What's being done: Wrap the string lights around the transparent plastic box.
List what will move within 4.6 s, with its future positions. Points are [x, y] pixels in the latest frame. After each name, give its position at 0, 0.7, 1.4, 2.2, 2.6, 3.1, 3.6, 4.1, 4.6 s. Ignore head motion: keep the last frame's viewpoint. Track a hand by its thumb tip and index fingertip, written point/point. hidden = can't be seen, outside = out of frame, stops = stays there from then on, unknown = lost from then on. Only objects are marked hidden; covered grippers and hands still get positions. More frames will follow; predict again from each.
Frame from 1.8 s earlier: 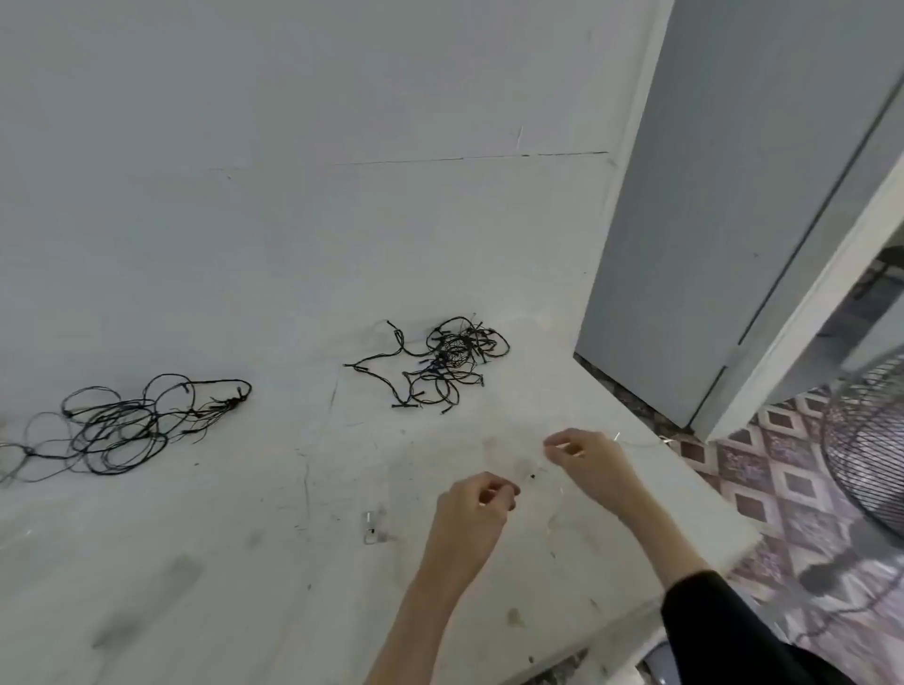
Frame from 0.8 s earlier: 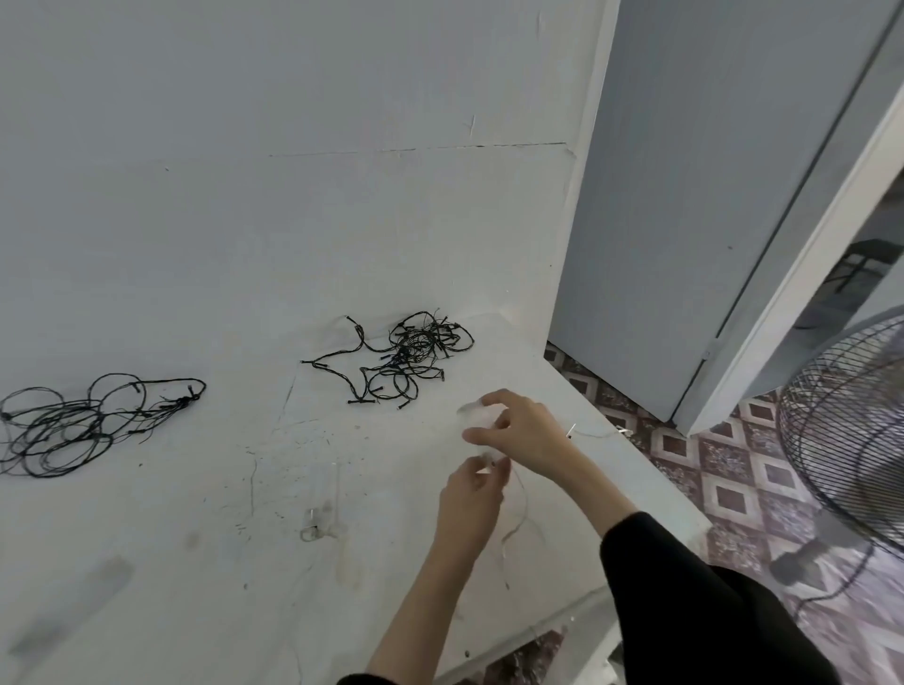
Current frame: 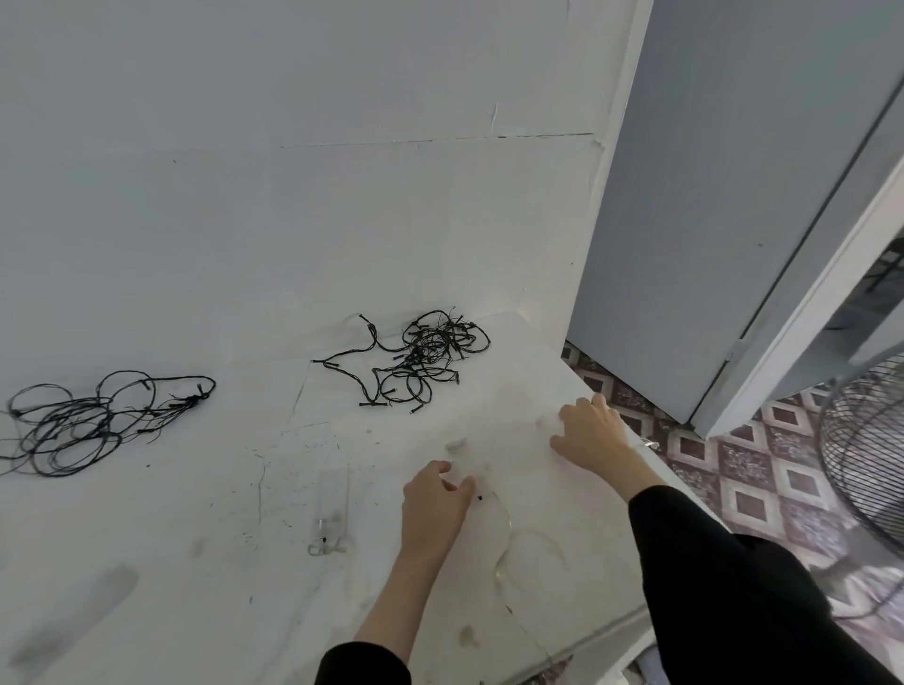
transparent battery box with string lights: [613, 428] [715, 401] [813, 505] [775, 395] outside outside outside outside outside
left hand: [470, 474]/[448, 458] [706, 474]/[700, 468] [754, 468]/[740, 474] [868, 506]/[875, 496] outside/[865, 5] outside/[291, 2] unknown
right hand: [559, 433]/[569, 420] [702, 382]/[708, 364] [781, 476]/[751, 480] [764, 400]/[764, 374] [882, 128]/[891, 85] outside outside outside outside

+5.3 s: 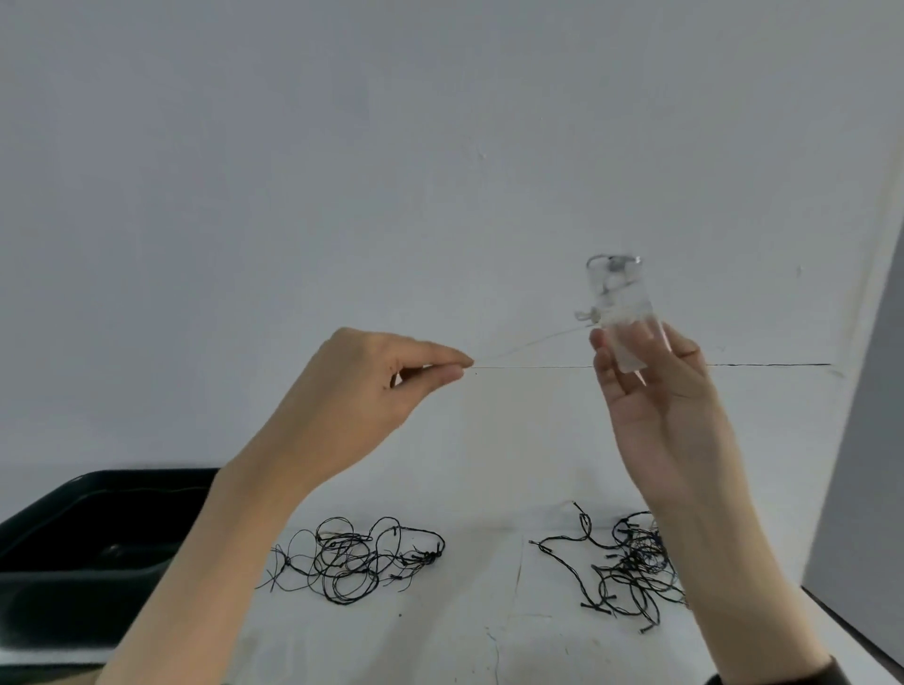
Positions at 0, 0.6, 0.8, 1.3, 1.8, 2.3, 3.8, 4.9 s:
transparent battery box with string lights: [626, 311] [544, 374] [641, 260] [599, 342] [577, 354] [526, 383] [543, 364] [546, 366]
left hand: [460, 370]/[472, 365] [451, 293]/[452, 301] [441, 300]/[445, 304] [415, 386]/[412, 375] [394, 337]/[397, 346] [413, 347]/[422, 331] [453, 419]/[473, 431] [436, 453]/[457, 468]
right hand: [638, 329]/[662, 329] [565, 422]/[573, 371] [641, 287]/[614, 271] [605, 357]/[622, 353] [574, 386]/[555, 342] [539, 398]/[535, 381] [560, 380]/[579, 380] [551, 388]/[585, 382]

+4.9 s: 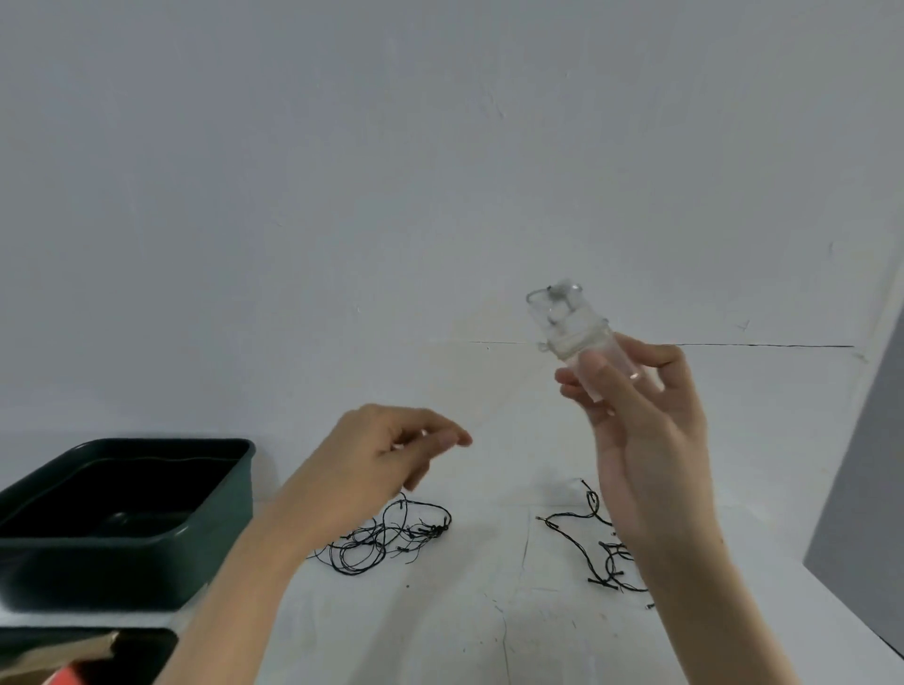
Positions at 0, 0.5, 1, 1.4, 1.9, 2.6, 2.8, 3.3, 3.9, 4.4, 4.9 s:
transparent battery box with string lights: [579, 336] [518, 440] [550, 434] [542, 532] [533, 604] [524, 600] [508, 635] [476, 679] [456, 602] [410, 661] [404, 664]
left hand: [456, 427]/[479, 443] [439, 410]/[442, 434] [440, 485]/[458, 512] [454, 576]/[464, 588] [470, 602]/[490, 626] [513, 628]/[505, 646] [513, 610]/[505, 617] [490, 665]/[483, 655] [459, 658]/[475, 626] [414, 664]/outside [350, 633]/[329, 612]
right hand: [584, 360]/[622, 354] [532, 453]/[524, 443] [562, 469]/[577, 447] [535, 546]/[544, 534] [564, 668]/[551, 608] [521, 617]/[539, 601] [501, 650]/[504, 619] outside/[472, 642] [478, 613]/[461, 590] [421, 649]/[401, 638] [410, 667]/[391, 674]

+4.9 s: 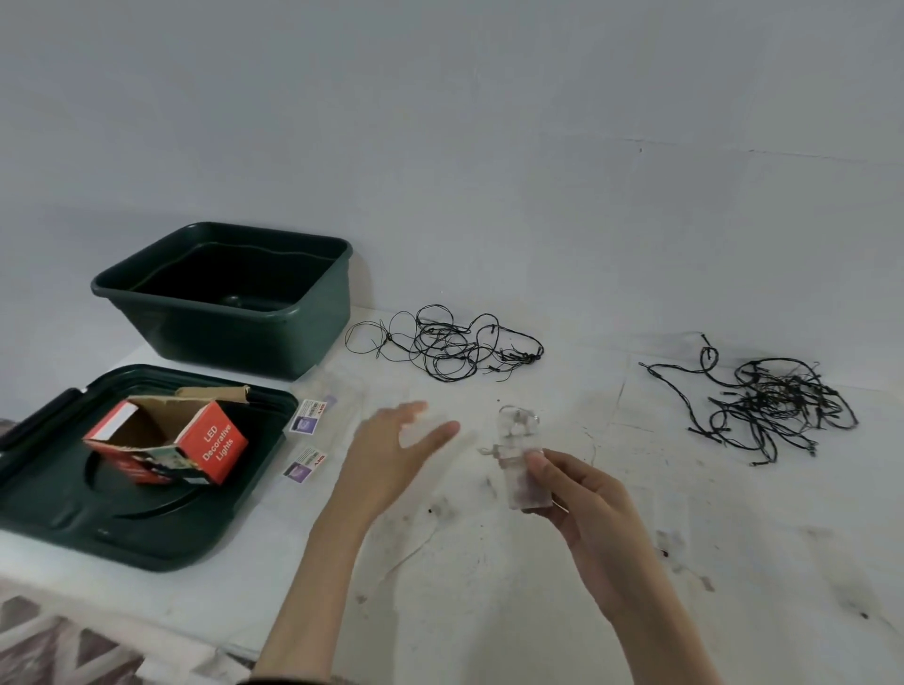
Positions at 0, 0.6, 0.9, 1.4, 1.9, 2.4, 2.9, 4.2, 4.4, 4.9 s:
transparent battery box with string lights: [524, 458] [539, 473] [592, 443] [631, 433] [649, 472] [692, 427] [659, 431] [562, 440] [551, 441] [545, 447]
clear plastic bag with purple label: [415, 419] [423, 423] [461, 400] [592, 442] [570, 453] [579, 459] [556, 445] [566, 443] [570, 444] [571, 451]
left hand: [462, 423]/[436, 403] [432, 437]/[409, 402] [458, 403]/[462, 386] [567, 457]/[541, 410] [556, 445]/[571, 425] [539, 431]/[564, 391] [536, 421]/[555, 379] [523, 384]/[538, 359] [524, 386]/[545, 365] [566, 405]/[567, 392]
right hand: [533, 461]/[508, 464] [543, 482]/[523, 480] [622, 458]/[567, 436] [660, 452]/[606, 422] [684, 488]/[622, 453] [737, 450]/[655, 418] [676, 438]/[640, 431] [579, 458]/[587, 428] [599, 473]/[565, 433] [618, 448]/[624, 411]

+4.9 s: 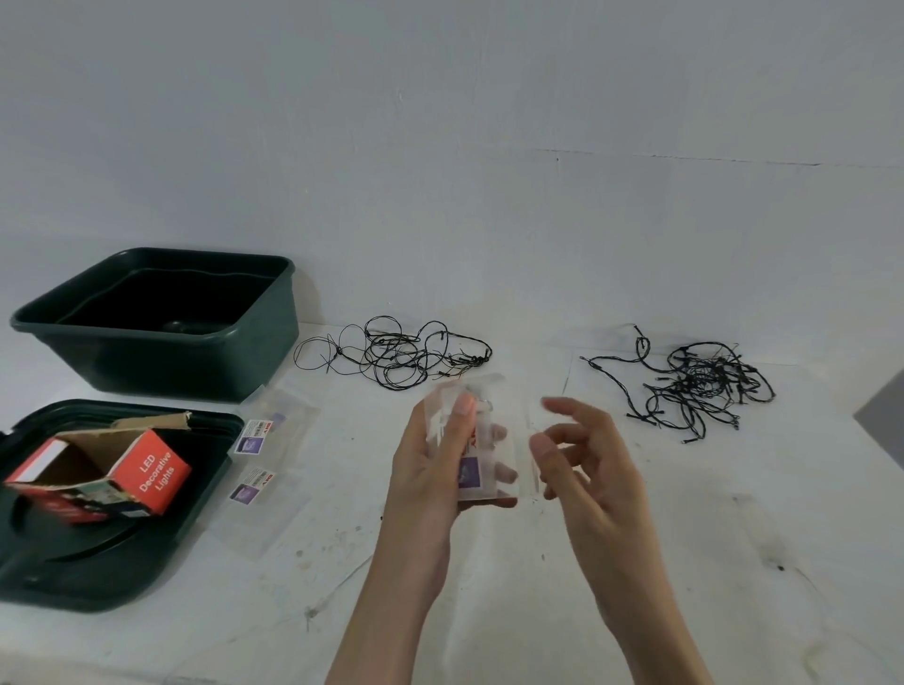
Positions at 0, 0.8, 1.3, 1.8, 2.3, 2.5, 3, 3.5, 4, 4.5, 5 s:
transparent battery box with string lights: [466, 441] [476, 436] [475, 435] [470, 424] [466, 428] [463, 429] [460, 426] [472, 416] [504, 438] [450, 433] [369, 431]
clear plastic bag with purple label: [473, 439] [477, 435] [476, 434] [473, 423] [469, 425] [467, 427] [463, 423] [472, 419] [504, 438] [451, 433] [370, 431]
left hand: [479, 399]/[487, 388] [476, 391]/[492, 390] [471, 391]/[488, 386] [473, 385]/[474, 372] [473, 388]/[471, 372] [466, 386]/[469, 370] [466, 387]/[455, 364] [456, 382]/[459, 362] [530, 474]/[488, 360] [467, 459]/[443, 398] [396, 444]/[361, 417]
right hand: [528, 434]/[531, 400] [563, 433]/[569, 424] [533, 467]/[547, 387] [538, 445]/[522, 402] [522, 445]/[514, 402] [537, 436]/[529, 401] [526, 451]/[527, 381] [484, 465]/[495, 384] [515, 480]/[506, 392] [489, 502]/[508, 389] [462, 536]/[460, 486]

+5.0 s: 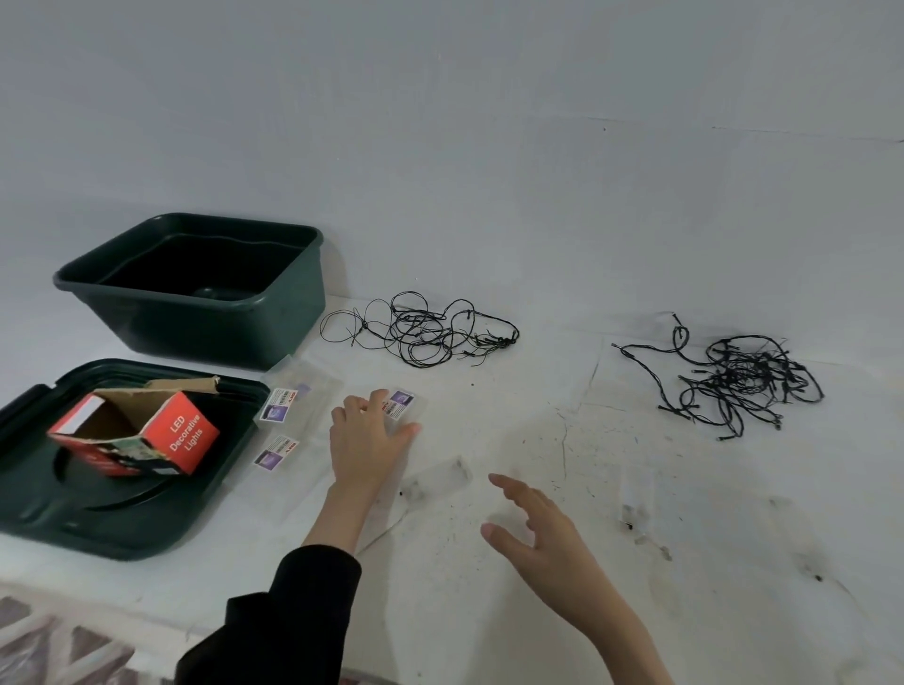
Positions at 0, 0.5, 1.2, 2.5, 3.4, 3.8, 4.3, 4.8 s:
transparent battery box with string lights: [391, 407] [404, 415] [425, 429] [425, 429] hidden hidden hidden hidden
transparent battery box with string lights: [798, 538] [798, 538] hidden outside hidden hidden hidden hidden
clear plastic bag with purple label: [393, 407] [405, 414] [426, 428] [426, 428] hidden hidden hidden hidden
left hand: [418, 422]/[384, 392] [465, 410]/[447, 374] [792, 533]/[802, 527] outside unknown
right hand: [481, 519]/[482, 469] [564, 474]/[551, 451] [774, 528]/[808, 510] outside outside unknown

